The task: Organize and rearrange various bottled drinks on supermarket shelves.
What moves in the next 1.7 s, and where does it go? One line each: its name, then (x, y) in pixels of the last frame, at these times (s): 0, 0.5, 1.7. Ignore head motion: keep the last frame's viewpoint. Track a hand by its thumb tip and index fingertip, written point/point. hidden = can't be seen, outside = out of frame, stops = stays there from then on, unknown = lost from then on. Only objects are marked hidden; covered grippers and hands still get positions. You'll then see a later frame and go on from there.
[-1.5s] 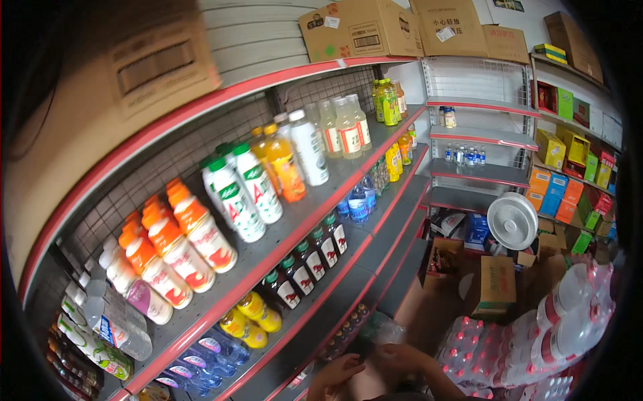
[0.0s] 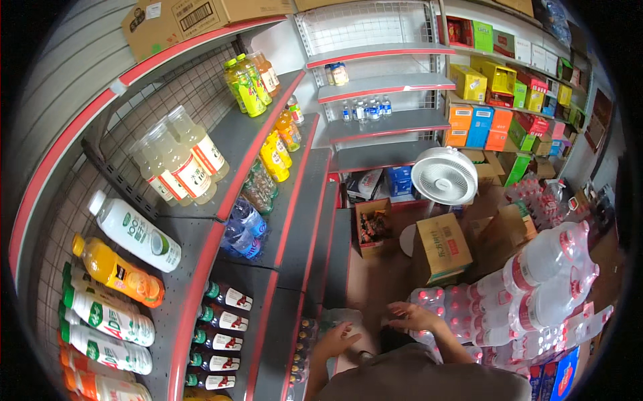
left hand: (361, 338)/(351, 325) (349, 298)/(333, 293) (347, 275)/(331, 278)
right hand: (388, 326)/(387, 307) (368, 276)/(364, 264) (361, 248)/(349, 238)

